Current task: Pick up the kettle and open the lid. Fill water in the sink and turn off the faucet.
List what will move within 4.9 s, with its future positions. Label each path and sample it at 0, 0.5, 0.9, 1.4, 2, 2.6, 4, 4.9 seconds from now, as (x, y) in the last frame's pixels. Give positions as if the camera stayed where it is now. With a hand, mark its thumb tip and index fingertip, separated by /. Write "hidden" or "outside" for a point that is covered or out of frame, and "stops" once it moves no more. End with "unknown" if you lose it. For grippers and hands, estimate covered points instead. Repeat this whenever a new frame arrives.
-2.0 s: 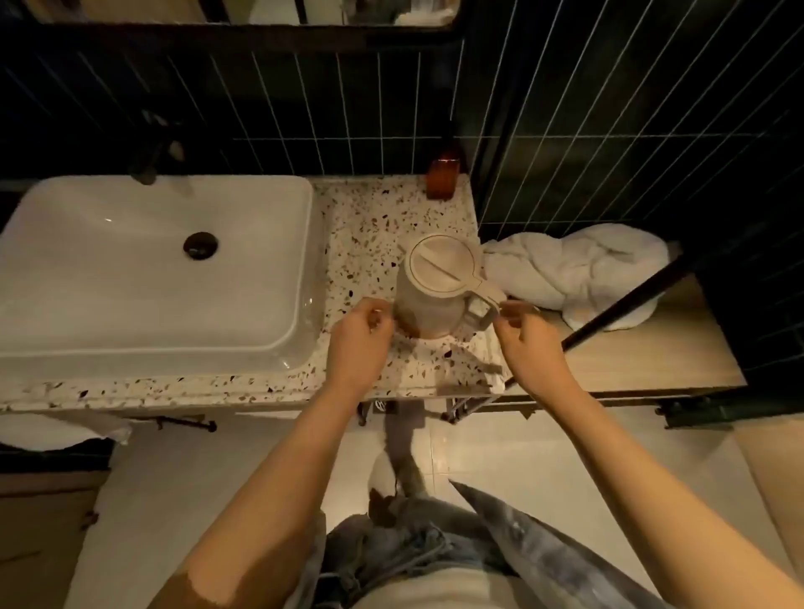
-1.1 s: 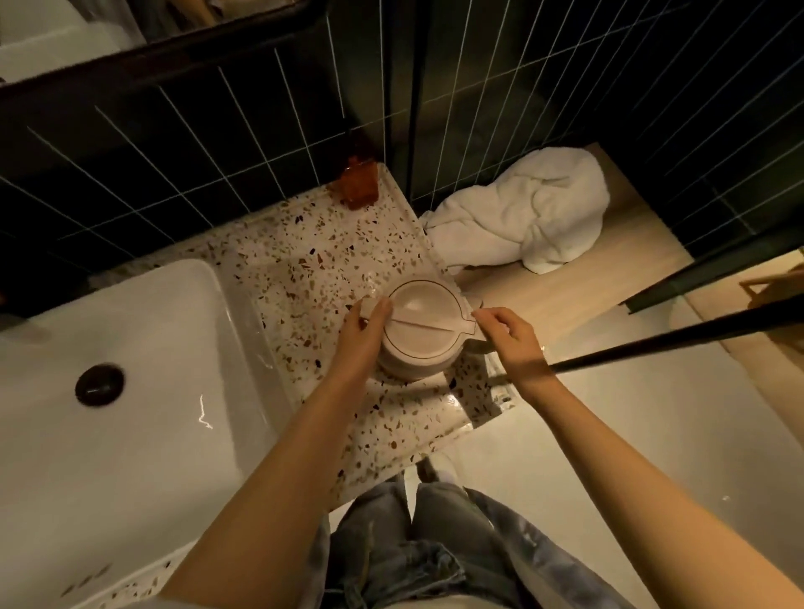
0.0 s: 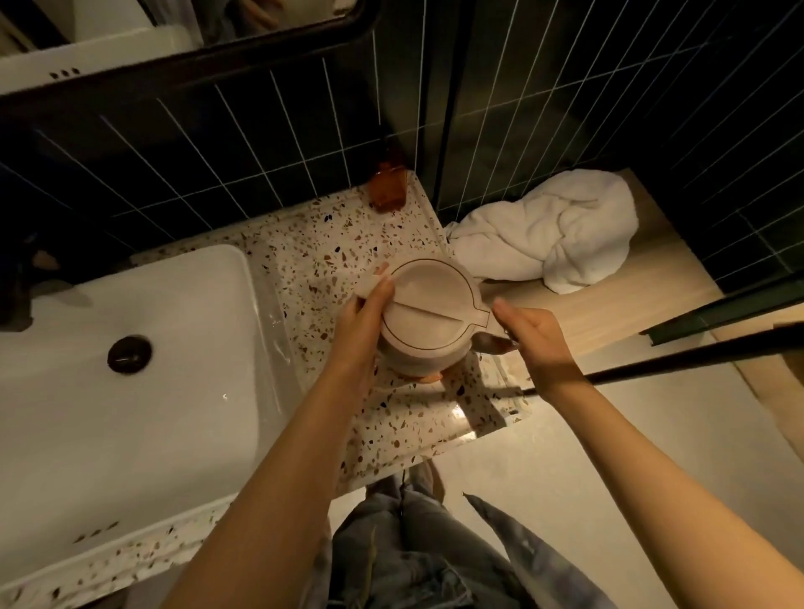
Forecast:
beige electric kettle with hinged lid: (427, 319) (309, 378) (230, 436) (230, 442) (216, 450) (223, 458) (174, 428) (91, 360)
left hand: (401, 278)/(394, 271) (259, 358)/(266, 332) (165, 428)/(182, 400) (162, 435)/(164, 414) (116, 449)/(105, 399) (150, 483)/(102, 438) (73, 424)/(112, 401) (14, 338)/(34, 331)
right hand: (495, 302)/(498, 334) (382, 365)/(390, 385) (284, 465)/(299, 496) (285, 468)/(287, 491) (275, 481)/(301, 497) (281, 478)/(308, 501) (192, 426)/(209, 465) (76, 305)/(89, 350)

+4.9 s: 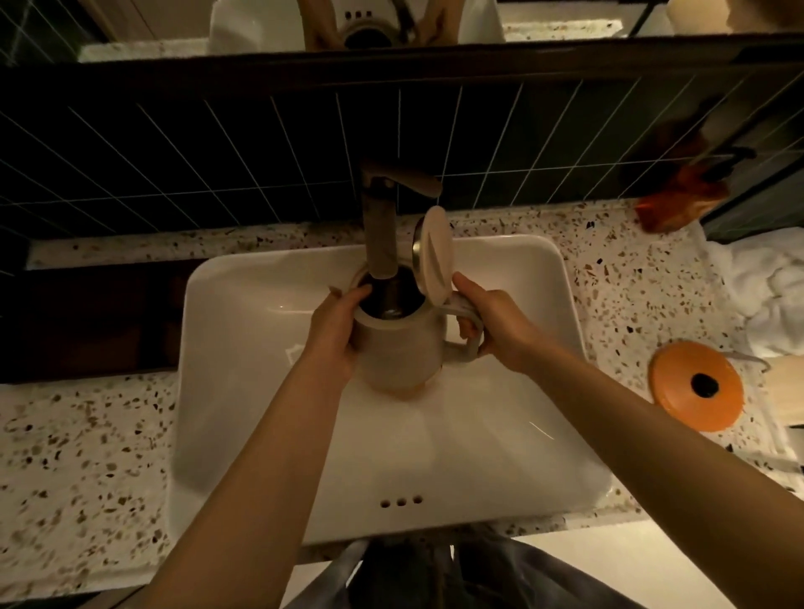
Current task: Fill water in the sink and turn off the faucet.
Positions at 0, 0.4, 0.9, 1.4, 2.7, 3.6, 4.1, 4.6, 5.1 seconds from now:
left hand: (370, 288)/(370, 283) (367, 299)/(360, 292) (364, 255)/(355, 226) (426, 208)/(442, 169) (346, 282)/(364, 290) (344, 280)/(362, 283) (344, 280)/(352, 281) stops
right hand: (456, 274)/(460, 323) (448, 288)/(438, 306) (455, 284)/(446, 302) (459, 287)/(455, 307) (461, 288)/(457, 305) (456, 291)/(449, 308) (457, 290)/(453, 311) (455, 288)/(449, 304) (456, 289)/(453, 310)

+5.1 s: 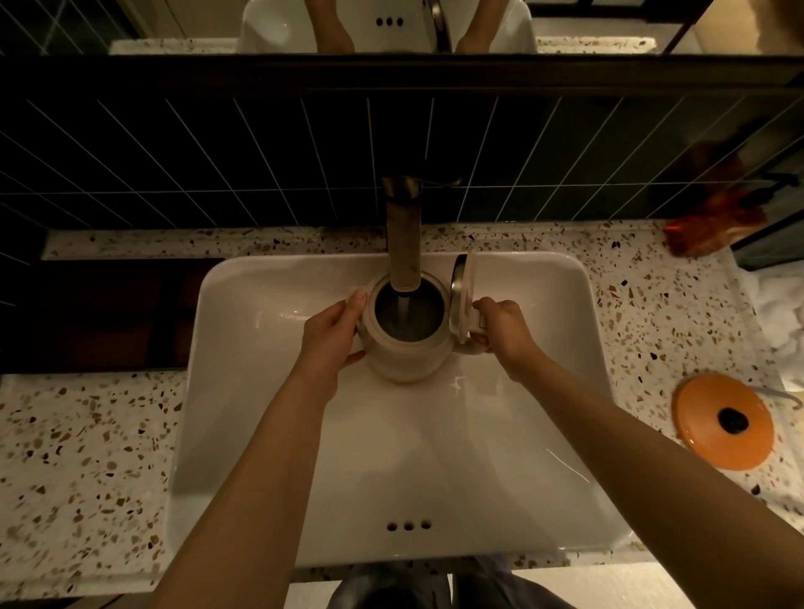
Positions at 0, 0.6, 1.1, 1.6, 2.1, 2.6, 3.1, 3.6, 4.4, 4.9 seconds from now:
beige electric kettle with hinged lid: (410, 324) (408, 324) (409, 324) (408, 324) (408, 324) (409, 324) (410, 324) (410, 324) (421, 352) (550, 428)
dark metal faucet lever: (422, 178) (422, 178) (422, 178) (422, 178) (422, 178) (426, 179) (427, 184) (428, 195) stops
left hand: (364, 291)/(373, 296) (362, 291)/(368, 297) (361, 292)/(366, 298) (359, 293)/(366, 297) (363, 288)/(371, 298) (398, 215)/(411, 172) (405, 218)/(446, 171) (373, 240)/(381, 208) (375, 333)/(383, 325) (486, 401)/(489, 384)
right hand: (478, 306)/(473, 328) (476, 306)/(470, 327) (476, 306)/(469, 325) (478, 306)/(475, 328) (478, 305)/(479, 328) (479, 304)/(480, 323) (479, 303)/(476, 323) (482, 306)/(480, 324) (492, 337)/(479, 365) (662, 405)/(617, 443)

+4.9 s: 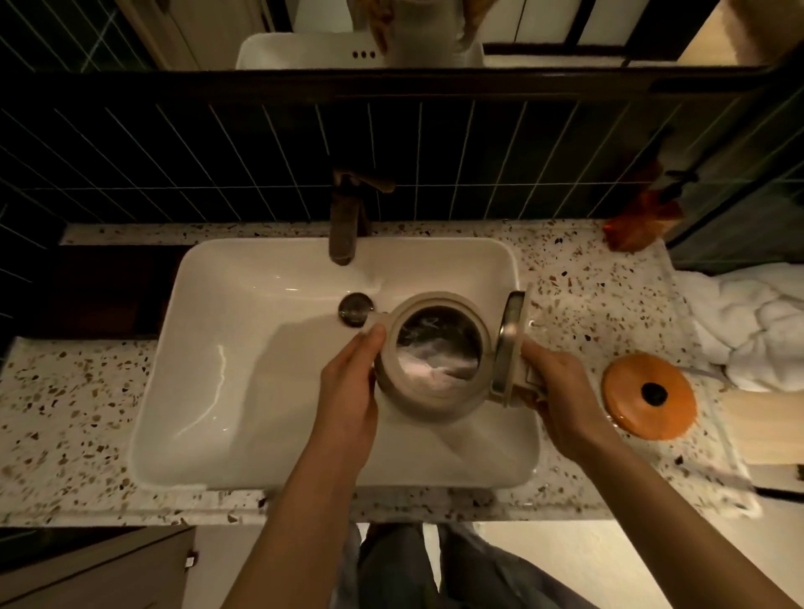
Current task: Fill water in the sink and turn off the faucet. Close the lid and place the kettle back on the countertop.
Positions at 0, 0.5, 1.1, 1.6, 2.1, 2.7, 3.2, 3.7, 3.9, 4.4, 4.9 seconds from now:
beige electric kettle with hinged lid: (436, 357) (559, 446) (567, 448) (594, 461) (584, 458) (578, 454) (571, 447) (699, 435) (776, 421) (763, 404) (743, 388)
left hand: (381, 331)/(394, 325) (487, 404)/(507, 395) (551, 412)/(539, 366) (729, 467)/(747, 405) (582, 453)/(585, 387) (554, 436)/(544, 362) (544, 430)/(522, 381) (673, 421)/(592, 354) (760, 407)/(676, 361) (730, 403)/(678, 368) (715, 386)/(672, 354)
right hand: (517, 331)/(496, 374) (656, 428)/(623, 469) (665, 436)/(637, 474) (652, 433)/(642, 479) (653, 437)/(638, 473) (652, 436)/(619, 456) (652, 437)/(620, 454) outside/(744, 447) outside outside outside

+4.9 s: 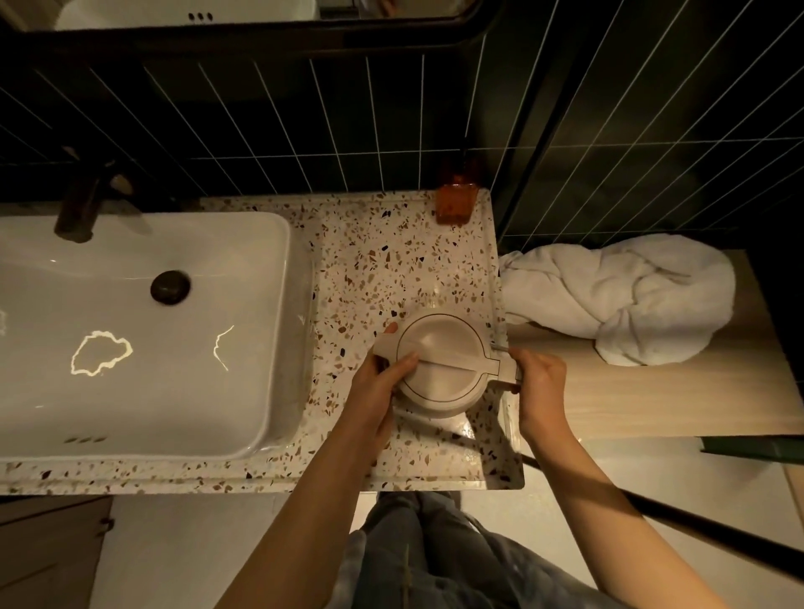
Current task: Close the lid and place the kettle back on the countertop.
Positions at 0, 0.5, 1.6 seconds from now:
beige electric kettle with hinged lid: (442, 362) (446, 364) (447, 382)
left hand: (415, 360)/(402, 328) (423, 361)/(413, 328) (396, 383)/(400, 371)
right hand: (509, 350)/(509, 368) (516, 353)/(520, 378) (542, 385)/(549, 362)

